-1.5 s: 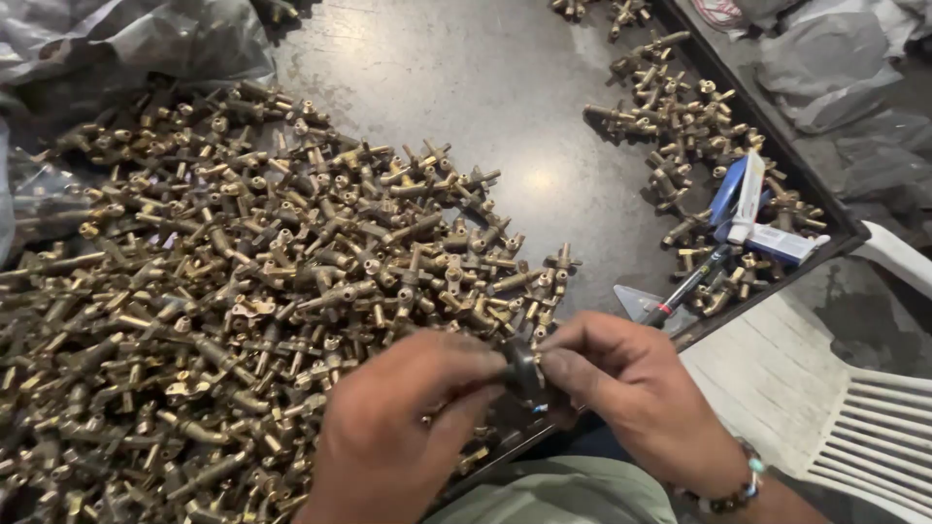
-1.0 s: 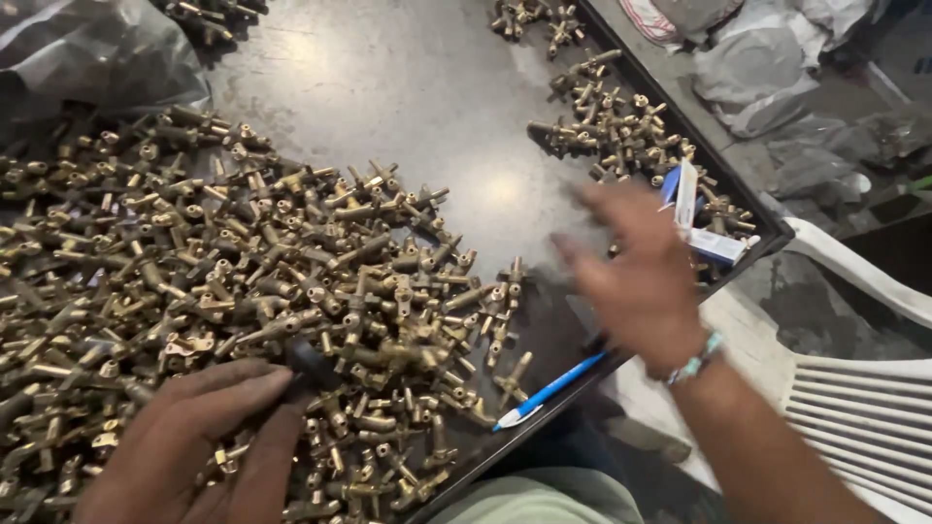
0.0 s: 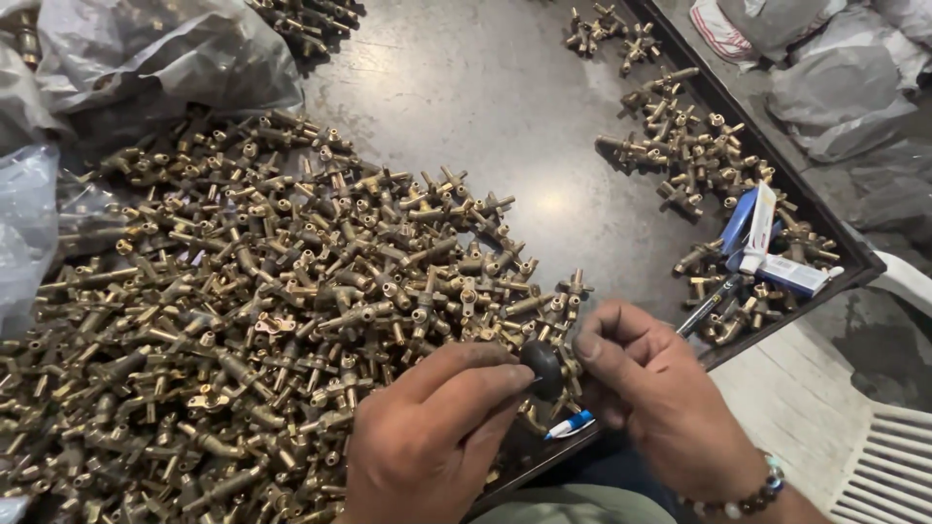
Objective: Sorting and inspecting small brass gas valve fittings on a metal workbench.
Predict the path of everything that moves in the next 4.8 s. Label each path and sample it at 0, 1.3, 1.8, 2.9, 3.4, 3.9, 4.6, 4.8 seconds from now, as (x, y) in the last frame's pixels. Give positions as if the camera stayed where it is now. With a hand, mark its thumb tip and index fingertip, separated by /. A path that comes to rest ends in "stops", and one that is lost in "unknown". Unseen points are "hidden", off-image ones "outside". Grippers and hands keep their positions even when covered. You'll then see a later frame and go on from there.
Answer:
black round gauge tool: (540, 370) (516, 369) (445, 344) (546, 358) (537, 374) (434, 353) (462, 379) (477, 362)
brass valve fitting: (574, 364) (550, 378) hidden hidden hidden hidden hidden hidden
brass valve fitting: hidden hidden (721, 195) (573, 366) (564, 385) hidden hidden hidden
handful of brass valve fittings: (647, 143) (647, 143) (647, 143) (647, 143) (647, 143) (647, 143) (650, 137) (636, 190)
left hand: (519, 399)/(519, 371) (474, 405)/(488, 383) (432, 369)/(425, 342) (514, 378)/(517, 348) (504, 398)/(505, 366) (424, 383)/(412, 351) (434, 374)/(427, 344) (462, 393)/(458, 363)
right hand: (590, 339)/(583, 349) (560, 362)/(551, 385) (693, 203)/(719, 158) (586, 356)/(562, 359) (568, 348)/(560, 390) (551, 276)/(556, 210) (625, 129)/(643, 105) (624, 172)/(626, 149)

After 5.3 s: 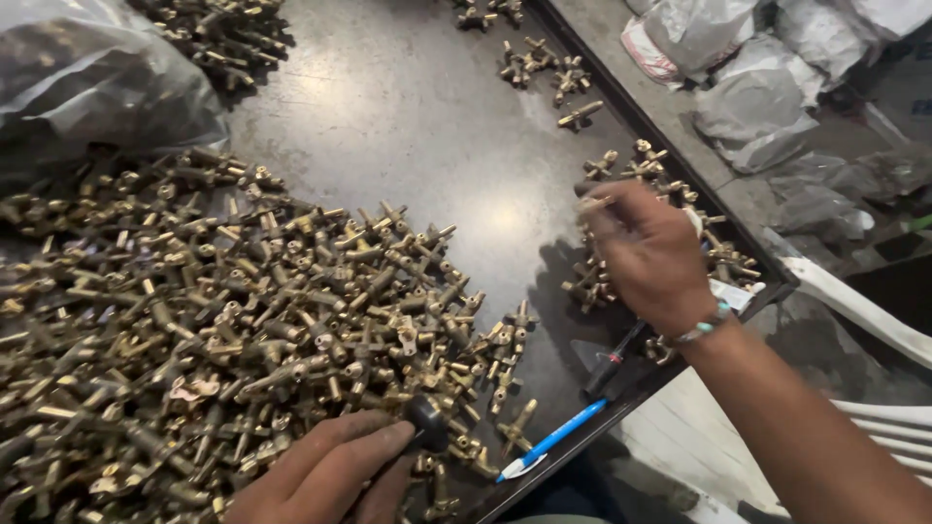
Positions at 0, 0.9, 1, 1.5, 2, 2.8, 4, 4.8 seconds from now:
black round gauge tool: (424, 424) (474, 431) (475, 436) (479, 468) (265, 418) (478, 428) (471, 470) (489, 466)
brass valve fitting: (597, 208) (510, 417) (511, 423) (515, 449) hidden hidden hidden hidden
brass valve fitting: hidden hidden hidden hidden hidden (525, 383) (509, 457) (523, 437)
left hand: (406, 448)/(398, 425) (450, 464)/(443, 428) (447, 467)/(445, 432) (456, 493)/(449, 458) (252, 451)/(226, 427) (456, 456)/(448, 426) (447, 497)/(442, 466) (457, 489)/(464, 471)
right hand: (581, 230)/(578, 206) (526, 439)/(517, 401) (526, 445)/(515, 403) (525, 472)/(515, 438) (524, 343)/(524, 274) (549, 365)/(538, 361) (519, 471)/(503, 438) (535, 452)/(514, 430)

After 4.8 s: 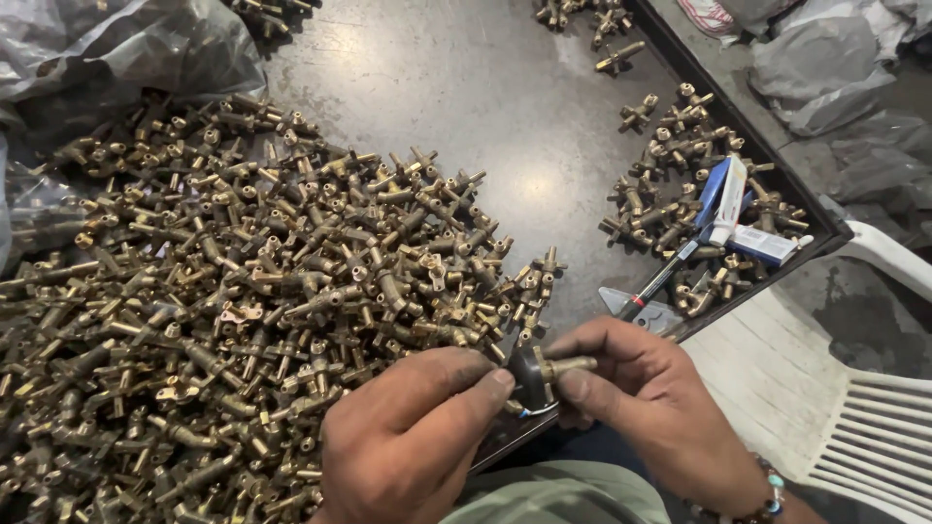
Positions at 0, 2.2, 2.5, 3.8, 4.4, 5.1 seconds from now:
black round gauge tool: (527, 378) hidden (500, 395) (503, 424) (502, 435) (469, 384)
brass valve fitting: hidden (631, 188) (625, 194) (526, 418) (541, 431) (519, 375)
right hand: (571, 382)/(550, 363) (631, 208)/(646, 187) (619, 204)/(644, 178) (539, 431)/(543, 411) (551, 437)/(549, 417) (546, 371)/(538, 364)

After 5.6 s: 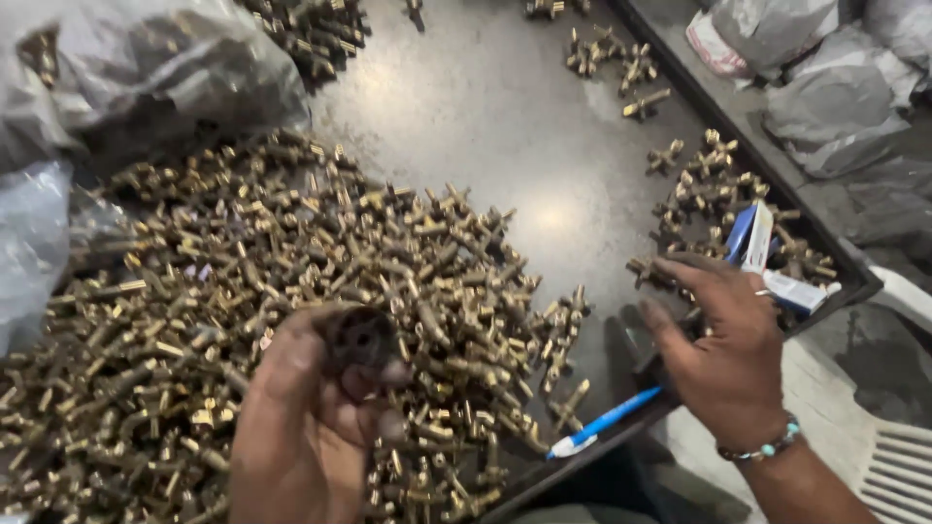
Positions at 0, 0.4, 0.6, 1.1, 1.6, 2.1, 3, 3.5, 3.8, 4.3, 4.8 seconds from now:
black round gauge tool: (358, 341) (410, 40) (406, 2) hidden hidden hidden hidden (558, 444) (556, 397) (556, 425) (541, 408)
brass valve fitting: (650, 272) (652, 256) (643, 260) (638, 255) (632, 266) (643, 243) (619, 309) (598, 348) (584, 391) (583, 420) (570, 400)
left hand: (323, 338)/(350, 326) (442, 29)/(422, 45) (434, 17)/(410, 13) unknown
right hand: (646, 307)/(661, 264) (654, 288)/(668, 256) (648, 297)/(659, 268) (655, 296)/(670, 272) (637, 305)/(648, 275) (643, 286)/(652, 249) (608, 335)/(603, 305) (617, 367)/(598, 363) (603, 407)/(592, 393) (593, 445)/(590, 409) (589, 390)/(580, 405)

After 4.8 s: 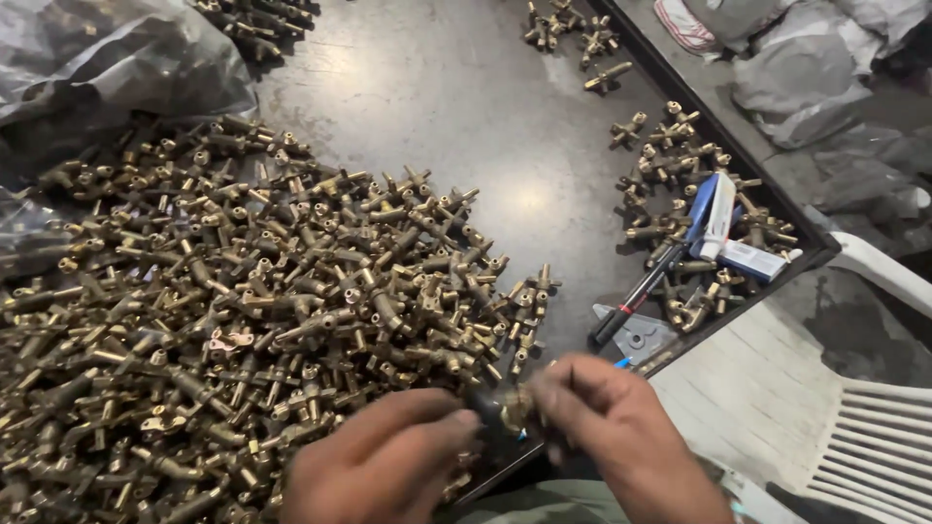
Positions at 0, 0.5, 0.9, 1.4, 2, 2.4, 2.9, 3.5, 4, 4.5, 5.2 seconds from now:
black round gauge tool: (488, 418) (444, 421) (492, 407) (511, 384) (495, 407) (510, 401) (511, 406) (429, 394) (469, 391) (487, 392) (518, 385)
brass valve fitting: hidden (645, 233) (629, 261) (542, 394) (536, 402) (535, 397) (534, 381) hidden hidden hidden hidden
brass valve fitting: hidden hidden hidden hidden hidden hidden hidden hidden (610, 246) (609, 256) (553, 362)
left hand: (452, 450)/(462, 425) (431, 444)/(423, 423) (475, 432)/(466, 410) (491, 408)/(488, 391) (470, 427)/(470, 402) (492, 419)/(485, 397) (483, 450)/(489, 419) (409, 422)/(402, 396) (454, 423)/(450, 392) (466, 422)/(463, 391) (497, 416)/(497, 380)
right hand: (542, 394)/(535, 409) (633, 252)/(632, 219) (620, 263)/(640, 248) (553, 370)/(543, 388) (547, 421)/(534, 386) (549, 399)/(535, 389) (540, 405)/(537, 416) (644, 228)/(666, 192) (601, 256)/(620, 222) (621, 259)/(630, 242) (562, 386)/(565, 359)

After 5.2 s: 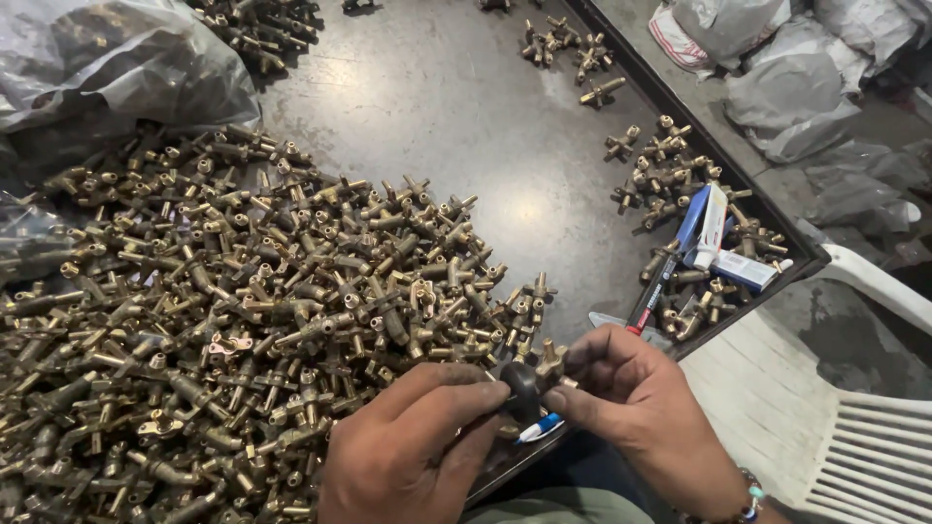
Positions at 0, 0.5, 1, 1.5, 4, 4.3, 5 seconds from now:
black round gauge tool: (518, 392) (509, 383) (513, 394) (530, 414) hidden (508, 454) (490, 418)
brass valve fitting: (552, 370) (545, 395) (544, 398) (550, 395) hidden hidden hidden
brass valve fitting: hidden hidden hidden hidden (606, 194) (602, 115) (540, 407)
left hand: (498, 423)/(498, 387) (490, 415)/(487, 382) (485, 423)/(488, 394) (511, 437)/(508, 414) unknown
right hand: (561, 394)/(563, 367) (571, 390)/(551, 381) (569, 393)/(537, 400) (563, 406)/(543, 399) (611, 211)/(621, 194) (635, 140)/(645, 109) (556, 417)/(542, 413)

